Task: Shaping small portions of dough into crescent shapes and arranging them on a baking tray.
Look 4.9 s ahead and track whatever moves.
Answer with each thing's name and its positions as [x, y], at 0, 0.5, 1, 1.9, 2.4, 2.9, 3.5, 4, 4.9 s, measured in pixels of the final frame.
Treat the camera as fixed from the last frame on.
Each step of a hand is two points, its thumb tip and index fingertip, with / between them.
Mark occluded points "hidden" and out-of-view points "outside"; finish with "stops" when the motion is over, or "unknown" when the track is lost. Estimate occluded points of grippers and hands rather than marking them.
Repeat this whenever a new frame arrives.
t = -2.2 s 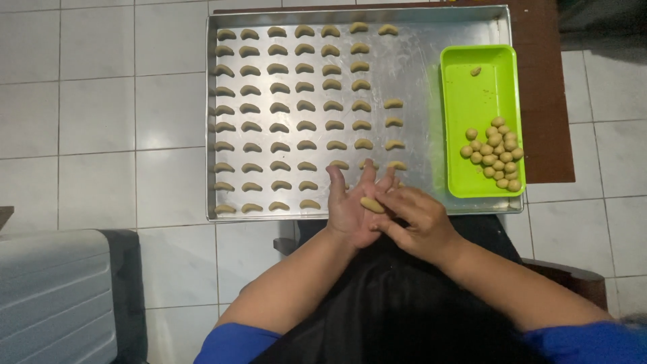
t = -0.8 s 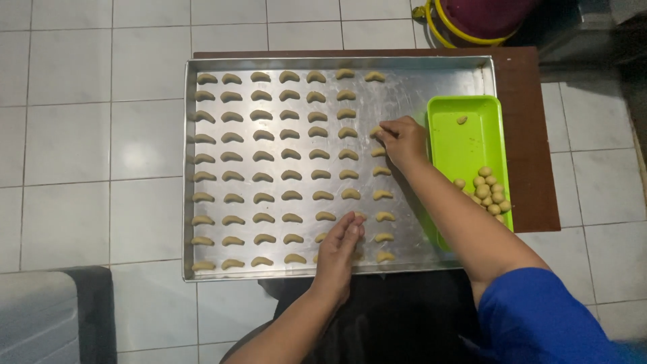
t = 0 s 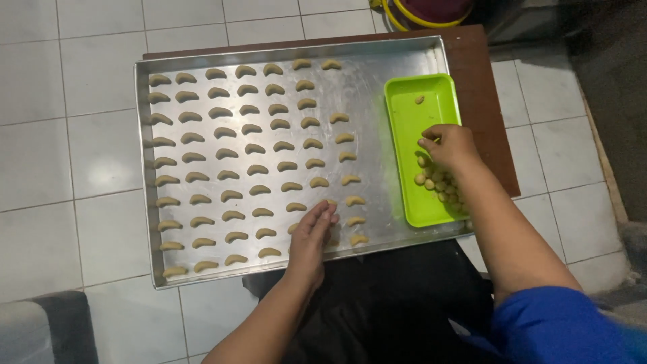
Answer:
small dough portion: [422, 161] [337, 235] hidden hidden hidden hidden hidden hidden [331, 246]
left hand: [327, 210]/[325, 202] [310, 206]/[327, 195] [266, 208]/[316, 197] [297, 249]/[334, 183] [293, 212]/[352, 194] [284, 215]/[335, 189] [286, 213]/[344, 196] [285, 217]/[344, 197] [289, 211]/[313, 194]
right hand: [422, 139]/[424, 133] [328, 241]/[328, 227] [310, 304]/[287, 232] [313, 317]/[317, 228] [317, 260]/[344, 174] [311, 302]/[323, 212] [303, 317]/[317, 221] [309, 240]/[340, 168] [330, 255]/[323, 242]

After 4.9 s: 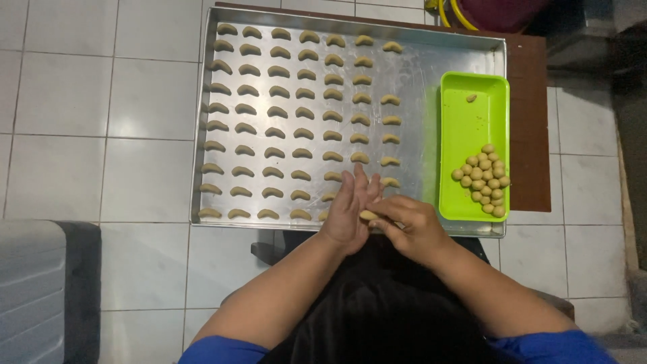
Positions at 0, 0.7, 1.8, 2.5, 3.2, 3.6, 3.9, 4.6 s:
small dough portion: [368, 215] [370, 208] [392, 80] stops
small dough portion: [472, 161] [472, 161] hidden hidden [368, 210] hidden hidden hidden
left hand: [340, 170]/[356, 165] [358, 175]/[355, 164] [350, 170]/[364, 173] [375, 175]/[368, 170] [350, 168]/[377, 172] [320, 165]/[378, 156] [327, 170]/[376, 160] [362, 169]/[398, 173]
right hand: [368, 222]/[365, 207] [371, 207]/[368, 199] [395, 84]/[405, 66] [480, 166]/[480, 157] [356, 219]/[354, 204] [343, 229]/[348, 172] [342, 233]/[363, 172] [358, 194]/[383, 146]

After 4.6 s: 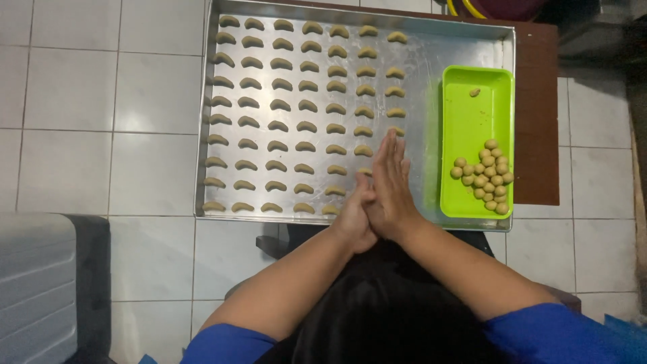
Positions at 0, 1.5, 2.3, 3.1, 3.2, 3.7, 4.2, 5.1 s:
left hand: [364, 163]/[401, 167] [341, 184]/[375, 171] [332, 165]/[399, 154] [345, 168]/[398, 169] [340, 246]/[382, 152] [333, 167]/[397, 146] [334, 176]/[393, 150] [320, 171]/[374, 165]
right hand: [360, 189]/[386, 140] [338, 285]/[360, 188] [351, 242]/[384, 164] [371, 186]/[409, 137] [356, 226]/[391, 158] [356, 229]/[385, 159] [362, 226]/[392, 150] [361, 220]/[366, 198]

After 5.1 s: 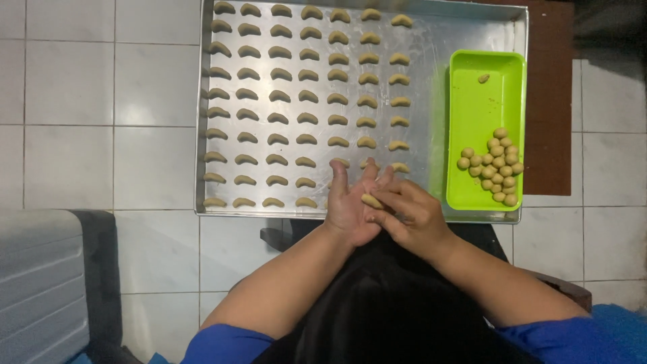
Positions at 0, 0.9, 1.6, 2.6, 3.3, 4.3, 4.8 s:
small dough portion: [372, 201] [399, 111] [400, 33] [402, 41] stops
left hand: [322, 165]/[378, 157] [351, 161]/[341, 145] [358, 157]/[366, 151] [373, 165]/[376, 158] [339, 147]/[407, 157] [376, 165]/[403, 164] [335, 167]/[372, 162]
right hand: [364, 216]/[370, 192] [400, 117]/[399, 111] [399, 43]/[403, 31] [459, 148]/[461, 139] [356, 189]/[374, 138] [366, 182]/[388, 136] [359, 237]/[361, 177]

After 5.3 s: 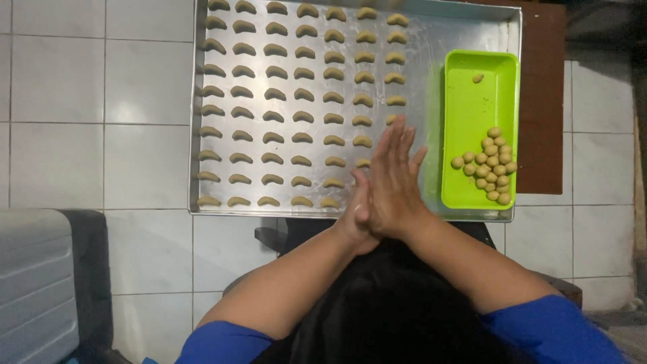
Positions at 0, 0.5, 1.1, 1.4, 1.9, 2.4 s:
left hand: [347, 144]/[411, 146] [332, 167]/[390, 131] [330, 154]/[389, 148] [342, 162]/[384, 155] [323, 147]/[401, 165] [339, 255]/[363, 158]
right hand: [353, 221]/[387, 129] [366, 204]/[385, 138] [368, 207]/[389, 148] [348, 281]/[346, 193] [370, 201]/[383, 138] [358, 233]/[384, 152]

